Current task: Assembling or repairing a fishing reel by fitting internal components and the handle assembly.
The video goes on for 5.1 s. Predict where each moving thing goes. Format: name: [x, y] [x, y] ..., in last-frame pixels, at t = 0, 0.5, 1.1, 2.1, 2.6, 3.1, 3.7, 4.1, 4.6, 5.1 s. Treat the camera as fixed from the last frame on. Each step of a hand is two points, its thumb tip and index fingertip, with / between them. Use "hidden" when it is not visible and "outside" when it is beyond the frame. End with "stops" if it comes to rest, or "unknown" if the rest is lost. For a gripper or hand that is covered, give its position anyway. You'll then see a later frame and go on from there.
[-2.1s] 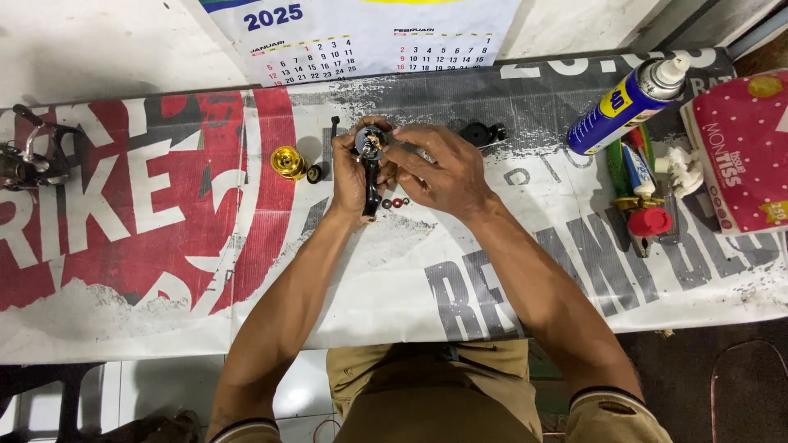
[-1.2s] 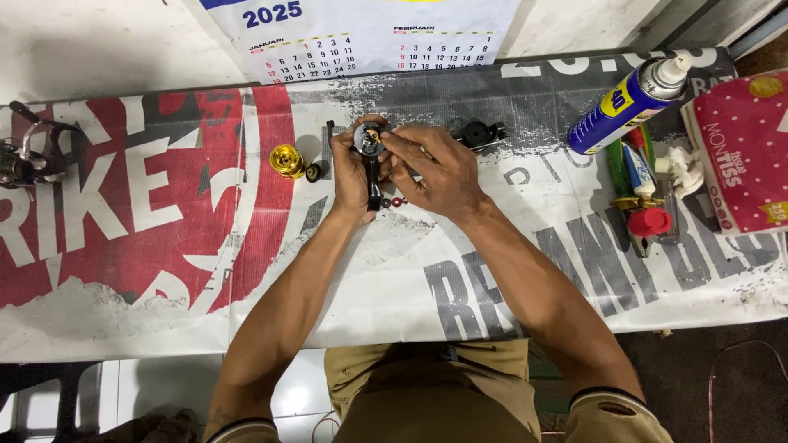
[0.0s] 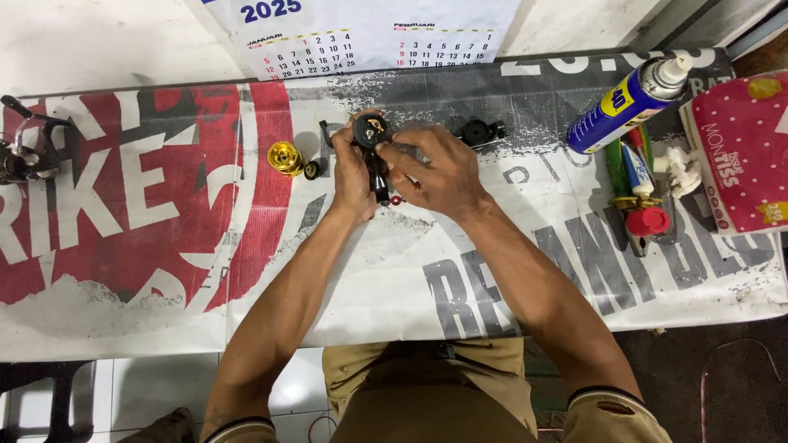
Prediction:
black fishing reel body: [372, 145] [367, 145] [358, 144] [340, 127] [345, 131] [347, 131] [346, 131] [343, 131] stops
left hand: [348, 122]/[381, 114] [338, 113]/[380, 130] [331, 122]/[364, 110] [310, 117]/[348, 101] [311, 114]/[359, 105] [315, 117]/[359, 107] [315, 114]/[359, 105] [312, 114]/[358, 104] [313, 113]/[358, 104] [305, 113]/[352, 101]
right hand: [396, 165]/[381, 155] [400, 162]/[379, 148] [391, 181]/[373, 161] [388, 202]/[379, 193] [381, 215]/[362, 205] [380, 220]/[371, 215] [379, 217]/[381, 219] [384, 227]/[388, 220] [406, 213]/[397, 206] [388, 255]/[375, 215]

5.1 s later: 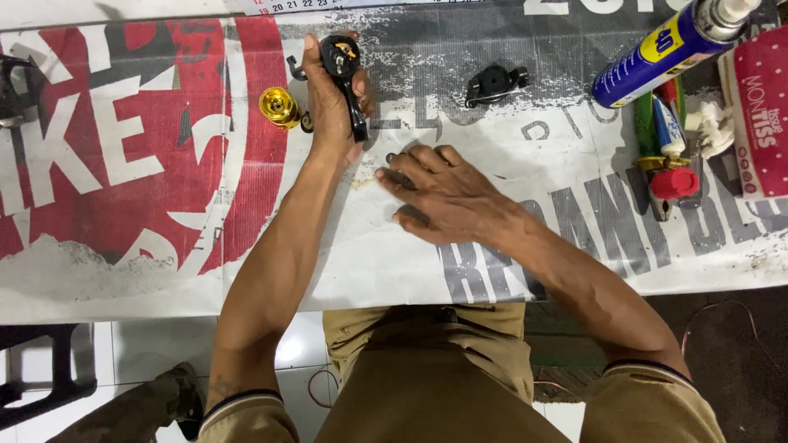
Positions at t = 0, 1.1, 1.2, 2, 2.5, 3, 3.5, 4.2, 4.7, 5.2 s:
black fishing reel body: [343, 70] [391, 105] [393, 105] [306, 69] [303, 69] [317, 65] [334, 75] [327, 74] [341, 82] [355, 82]
small stained tissue wad: hidden hidden hidden [349, 213] [346, 191] [340, 240] [381, 231] [361, 160] hidden hidden
left hand: [304, 50]/[357, 38] [356, 69]/[433, 65] [358, 68]/[431, 65] [254, 43]/[324, 33] [252, 45]/[322, 30] [270, 37]/[336, 37] [295, 44]/[354, 48] [286, 42]/[345, 46] [297, 49]/[380, 40] [310, 72]/[349, 42]
right hand: [397, 217]/[383, 173] [409, 125]/[399, 103] [410, 123]/[409, 116] [337, 202]/[332, 193] [360, 188]/[350, 189] [374, 246]/[340, 242] [397, 232]/[379, 223] [369, 159]/[356, 159] [371, 96]/[371, 83] [373, 104]/[378, 95]

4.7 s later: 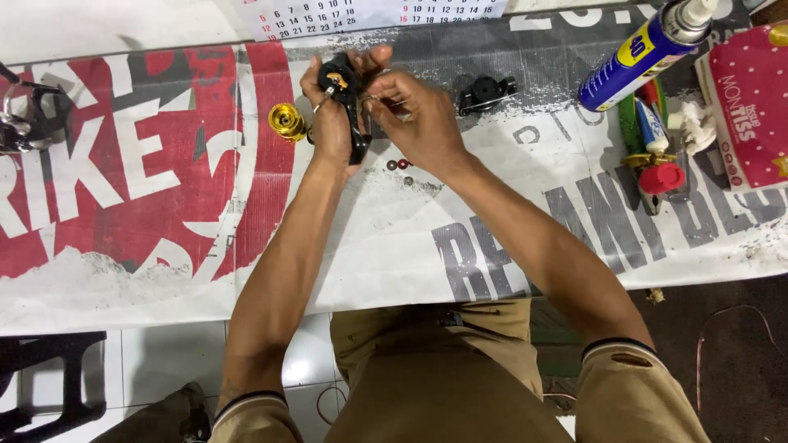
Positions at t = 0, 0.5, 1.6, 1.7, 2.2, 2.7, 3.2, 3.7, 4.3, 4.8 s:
black fishing reel body: [343, 94] [356, 94] [364, 101] [362, 100] [374, 103] [378, 97] [388, 58] [394, 68] [394, 58] [392, 47]
left hand: [304, 66]/[377, 55] [316, 86]/[350, 60] [347, 70]/[361, 60] [345, 71]/[360, 64] [346, 56]/[393, 80] [350, 49]/[394, 72] [360, 12]/[401, 47] [369, 32]/[402, 59] [373, 67]/[402, 68] [371, 40]/[404, 42]
right hand: [372, 106]/[370, 94] [373, 113]/[378, 105] [382, 134]/[377, 95] [383, 135]/[377, 96] [401, 118]/[398, 79] [402, 110]/[400, 68] [414, 97]/[408, 72] [414, 94]/[406, 77] [409, 82]/[402, 63] [408, 81]/[400, 64]

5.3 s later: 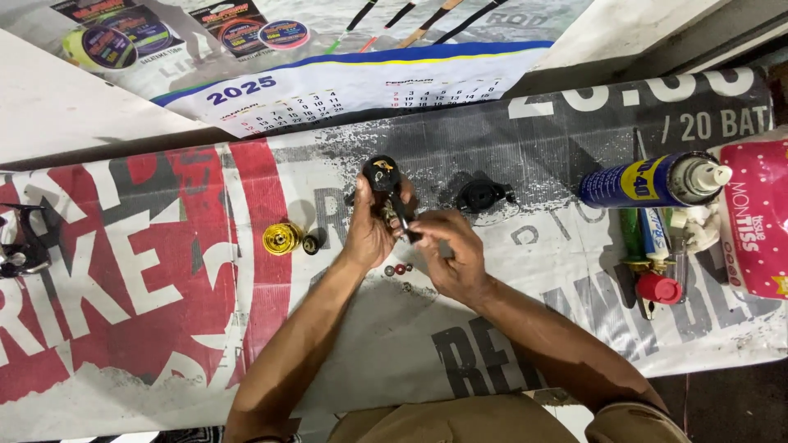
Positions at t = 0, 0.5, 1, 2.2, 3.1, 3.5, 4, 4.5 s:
black fishing reel body: [385, 186] [377, 199] [385, 198] [383, 198] [379, 206] [371, 200] [384, 224] [400, 241]
left hand: [362, 180]/[398, 170] [345, 187]/[380, 147] [357, 184]/[390, 148] [355, 187]/[388, 166] [361, 200]/[396, 173] [352, 197]/[385, 162] [370, 222]/[388, 194] [388, 241]/[417, 213]
right hand: [422, 233]/[412, 223] [404, 249]/[392, 238] [397, 258]/[396, 239] [400, 313]/[391, 306] [420, 275]/[421, 266] [418, 281]/[410, 277] [409, 274]/[413, 264] [418, 265]/[426, 247]

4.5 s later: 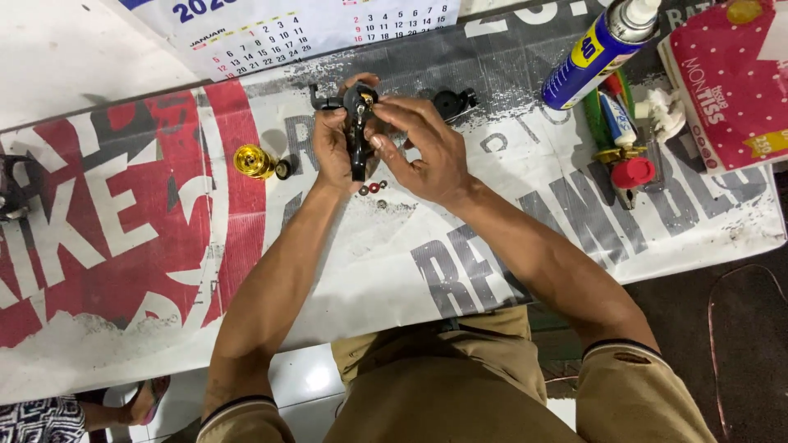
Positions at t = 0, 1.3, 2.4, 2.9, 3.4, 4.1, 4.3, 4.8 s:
black fishing reel body: [359, 116] [351, 111] [332, 100] [324, 98] [319, 95] [320, 96] [331, 100] [340, 108]
small silver metal washer: [382, 203] [382, 203] [382, 203] [380, 199] [377, 195] [370, 161] [372, 135] [363, 136]
left hand: [346, 112]/[374, 85] [339, 107]/[363, 78] [314, 100]/[334, 71] [305, 96]/[322, 65] [301, 97]/[326, 108] [301, 97]/[328, 102] [310, 98]/[344, 74] [317, 108]/[353, 81]
right hand: [380, 137]/[382, 107] [373, 137]/[374, 100] [384, 203]/[375, 188] [380, 191]/[366, 175] [379, 200]/[369, 193] [374, 160]/[378, 162] [375, 138]/[378, 143] [366, 132]/[371, 130]

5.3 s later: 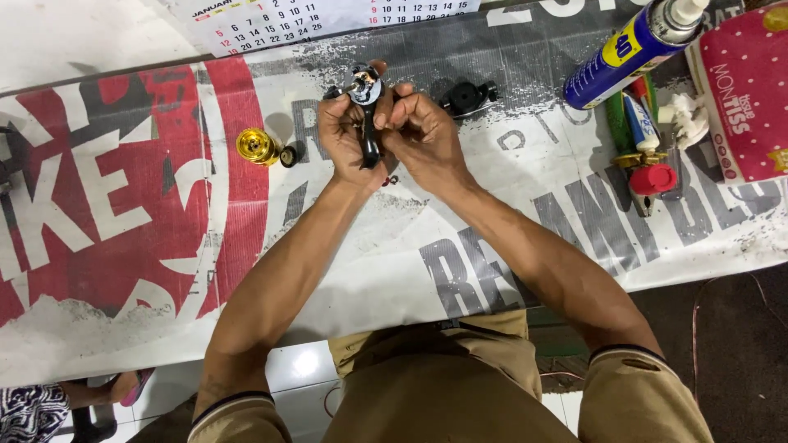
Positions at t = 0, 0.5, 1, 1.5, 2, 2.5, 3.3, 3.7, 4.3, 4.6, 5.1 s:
black fishing reel body: [366, 102] [342, 89] [347, 92] [352, 95] [352, 95] [350, 95] [343, 90] [359, 94] [363, 97] [360, 98] [362, 105]
left hand: [342, 98]/[386, 67] [319, 91]/[353, 61] [323, 90]/[360, 63] [331, 94]/[369, 66] [332, 95]/[369, 66] [327, 93]/[362, 70] [312, 80]/[350, 102] [301, 78]/[373, 112] [311, 59]/[376, 94] [299, 59]/[377, 94] [310, 79]/[381, 107]
right hand: [387, 133]/[394, 128] [382, 129]/[386, 120] [384, 136]/[374, 125] [380, 136]/[382, 116] [383, 134]/[378, 120] [388, 147]/[376, 129] [397, 122]/[394, 109] [412, 111]/[404, 101] [404, 128]/[386, 122] [402, 132]/[379, 120] [405, 122]/[385, 106]

